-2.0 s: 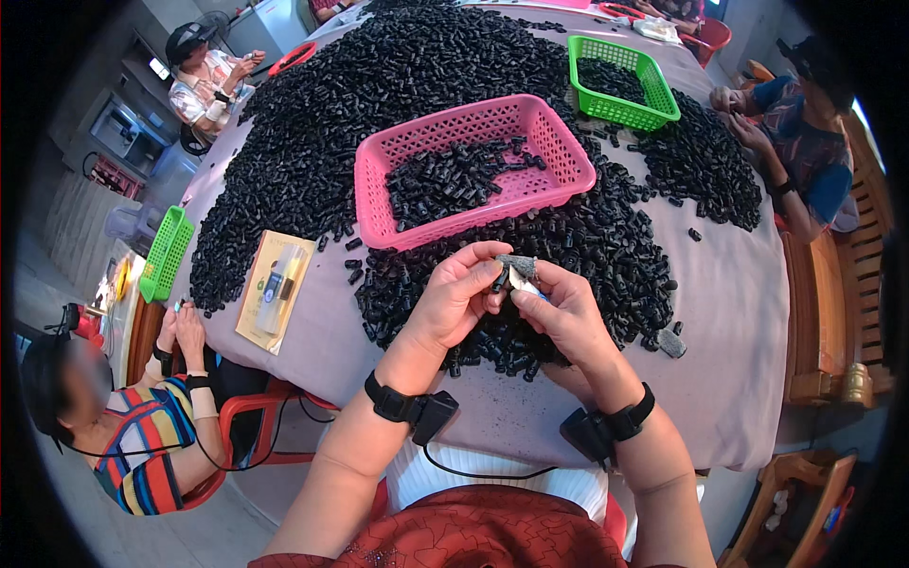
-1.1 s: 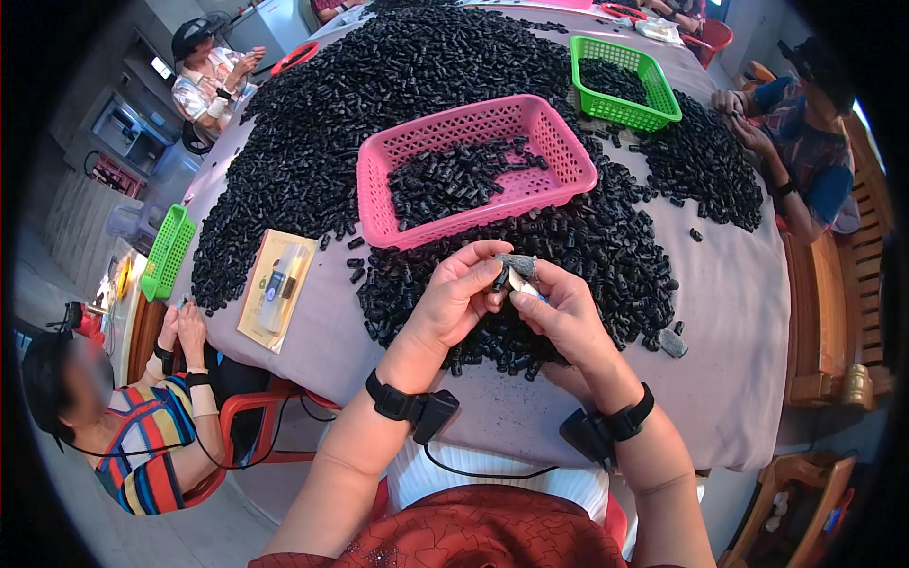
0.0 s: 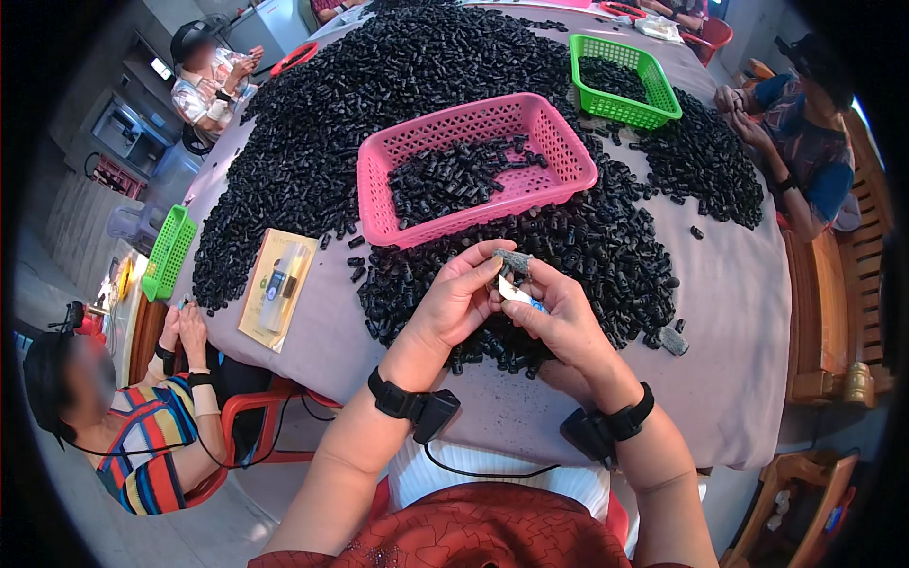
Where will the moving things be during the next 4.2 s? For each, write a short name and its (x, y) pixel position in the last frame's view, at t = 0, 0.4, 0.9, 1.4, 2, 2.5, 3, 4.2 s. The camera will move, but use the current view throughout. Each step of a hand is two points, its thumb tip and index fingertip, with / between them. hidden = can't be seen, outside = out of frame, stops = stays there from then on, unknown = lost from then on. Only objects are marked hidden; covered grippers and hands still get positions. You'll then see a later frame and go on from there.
small knife with blue and white handle: (517, 294) (539, 272) (542, 275) (529, 287) (471, 324) (529, 380) (558, 338) (554, 268)
small black plastic part: (501, 271) (470, 237) hidden hidden hidden hidden hidden hidden
left hand: (495, 258)/(509, 243) (455, 223)/(467, 212) (403, 278)/(392, 257) (419, 290)/(400, 258) (404, 286)/(400, 277) (472, 362)/(473, 351) (487, 271)/(482, 272) (509, 276)/(516, 266)
right hand: (511, 305)/(502, 266) (528, 278)/(520, 261) (531, 277)/(523, 267) (511, 301)/(507, 280) (464, 345)/(463, 323) (522, 401)/(520, 381) (547, 361)/(550, 354) (535, 280)/(533, 263)

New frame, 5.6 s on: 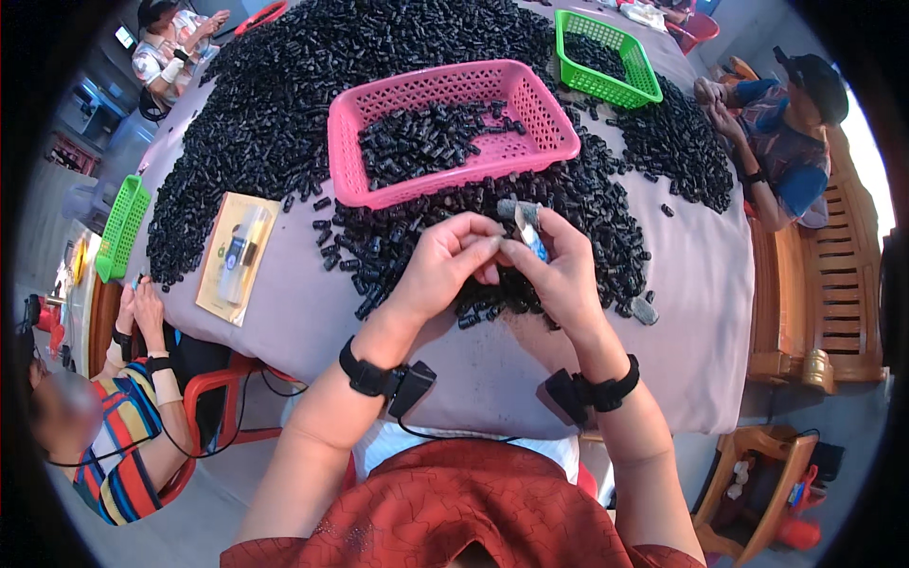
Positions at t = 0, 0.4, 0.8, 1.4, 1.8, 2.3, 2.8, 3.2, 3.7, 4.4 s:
small knife with blue and white handle: (531, 239) (520, 249) (518, 258) (510, 266) (509, 266) (510, 266) (522, 253) (522, 253) (506, 266) (516, 257)
small black plastic part: (501, 250) (485, 235) (488, 247) (487, 241) (487, 242) (486, 242) (476, 238) (476, 234) (480, 243) (488, 252)
left hand: (492, 240)/(500, 235) (475, 231)/(490, 225) (487, 246)/(498, 237) (477, 234)/(492, 232) (477, 231)/(490, 233) (476, 231)/(489, 233) (468, 228)/(479, 219) (463, 222)/(481, 214) (471, 228)/(482, 212) (480, 242)/(492, 220)
right hand: (505, 248)/(508, 219) (511, 255)/(506, 221) (510, 265)/(500, 225) (502, 275)/(495, 226) (502, 273)/(494, 232) (506, 274)/(493, 238) (514, 264)/(501, 238) (512, 262)/(501, 232) (499, 276)/(490, 234) (511, 270)/(496, 249)

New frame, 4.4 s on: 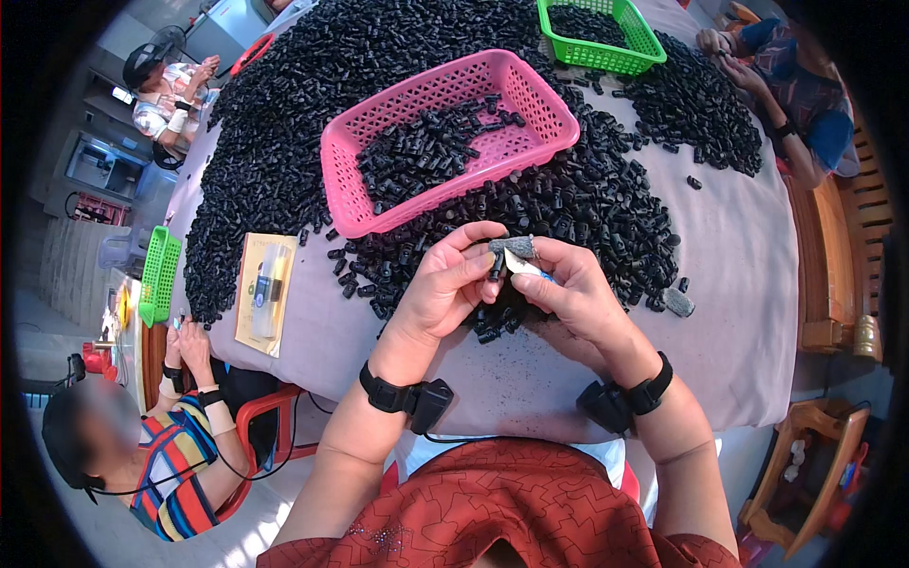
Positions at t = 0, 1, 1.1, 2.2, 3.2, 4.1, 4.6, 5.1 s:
small knife with blue and white handle: (524, 268) (521, 274) (517, 281) (517, 281) (541, 249) (527, 267) (521, 278) (518, 279)
right hand: (519, 284)/(503, 262) (517, 288)/(501, 264) (513, 293)/(498, 266) (512, 294)/(496, 267) (533, 262)/(520, 235) (523, 283)/(508, 241) (515, 293)/(500, 251) (515, 290)/(498, 250)

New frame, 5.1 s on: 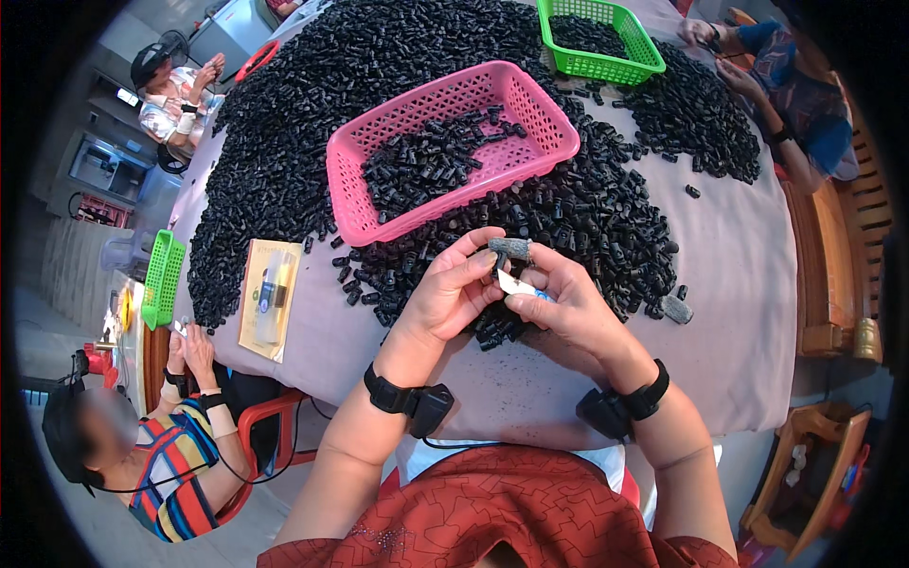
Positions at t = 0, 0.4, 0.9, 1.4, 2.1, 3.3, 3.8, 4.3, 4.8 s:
small knife with blue and white handle: (518, 287) (519, 287) (527, 275) (524, 277) (522, 281) (539, 258) stops
small black plastic part: (500, 263) (502, 266) (502, 270) (499, 271) (498, 272) (483, 249) hidden hidden hidden
left hand: (487, 258)/(500, 232) (488, 258)/(499, 230) (490, 262)/(505, 236) (487, 263)/(507, 237) (487, 262)/(506, 234) (465, 239)/(474, 220) (458, 230)/(464, 213) (476, 267)/(481, 254) (486, 250)/(494, 240)
right hand: (515, 298)/(500, 259) (515, 304)/(499, 259) (519, 292)/(502, 259) (518, 294)/(503, 268) (516, 298)/(500, 265) (528, 269)/(521, 265) (531, 267)/(524, 262) (529, 270)/(520, 260) (527, 274)/(518, 258)

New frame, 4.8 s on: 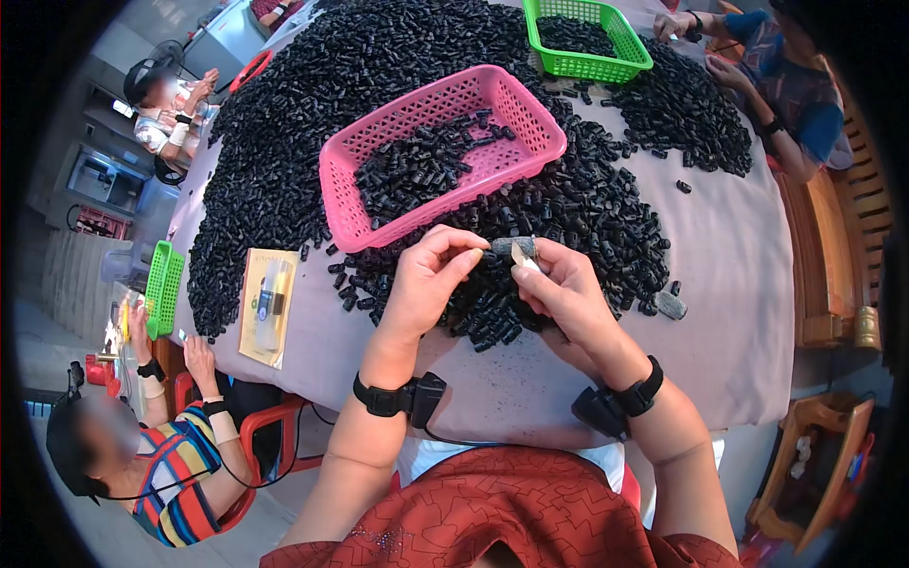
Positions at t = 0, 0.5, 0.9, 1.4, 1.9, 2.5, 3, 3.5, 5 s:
small knife with blue and white handle: (525, 261) (527, 260) (529, 257) (527, 259) (529, 257) (529, 258) (546, 243) (537, 253) (508, 286)
small black plastic part: (487, 253) (507, 270) (497, 259) (499, 263) (501, 269) hidden hidden (486, 255) (489, 262)
left hand: (476, 253)/(483, 242) (501, 273)/(506, 261) (495, 271)/(493, 248) (495, 276)/(494, 256) (500, 281)/(501, 263) (508, 289)/(513, 281) (498, 289)/(499, 274) (491, 263)/(490, 249) (477, 253)/(489, 235)
right hand: (516, 274)/(507, 259) (517, 273)/(508, 258) (517, 271)/(510, 254) (518, 271)/(511, 257) (520, 271)/(513, 256) (520, 270)/(514, 256) (533, 254)/(528, 240) (526, 263)/(520, 243) (503, 303)/(489, 259)

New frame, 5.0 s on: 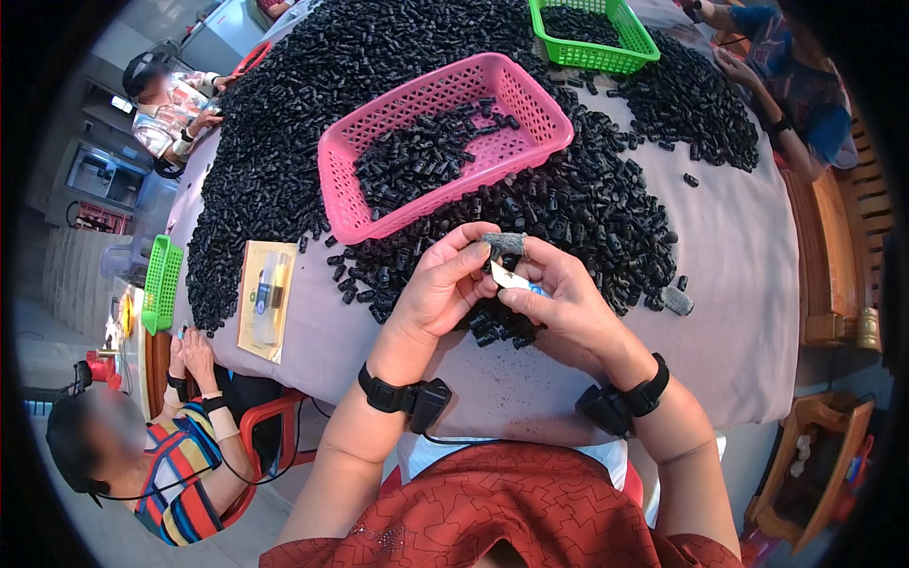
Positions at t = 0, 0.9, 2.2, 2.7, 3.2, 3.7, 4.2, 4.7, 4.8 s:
small knife with blue and white handle: (513, 280) (514, 279) (538, 248) (537, 247) (536, 249) (545, 237) (535, 253) (515, 273) (513, 277)
small black plastic part: (493, 254) (496, 256) (482, 243) (442, 225) hidden hidden hidden hidden hidden
left hand: (481, 245)/(493, 226) (484, 247)/(496, 230) (469, 239)/(487, 220) (427, 219)/(441, 203) (378, 160)/(368, 136) (494, 250)/(496, 228) (470, 230)/(490, 223) (482, 240)/(497, 225) (482, 240)/(496, 222)
right hand: (507, 297)/(493, 251) (508, 295)/(493, 253) (526, 261)/(515, 243) (527, 258)/(523, 250) (526, 260)/(521, 253) (534, 247)/(527, 233) (524, 266)/(516, 238) (512, 290)/(500, 241) (510, 291)/(497, 247)

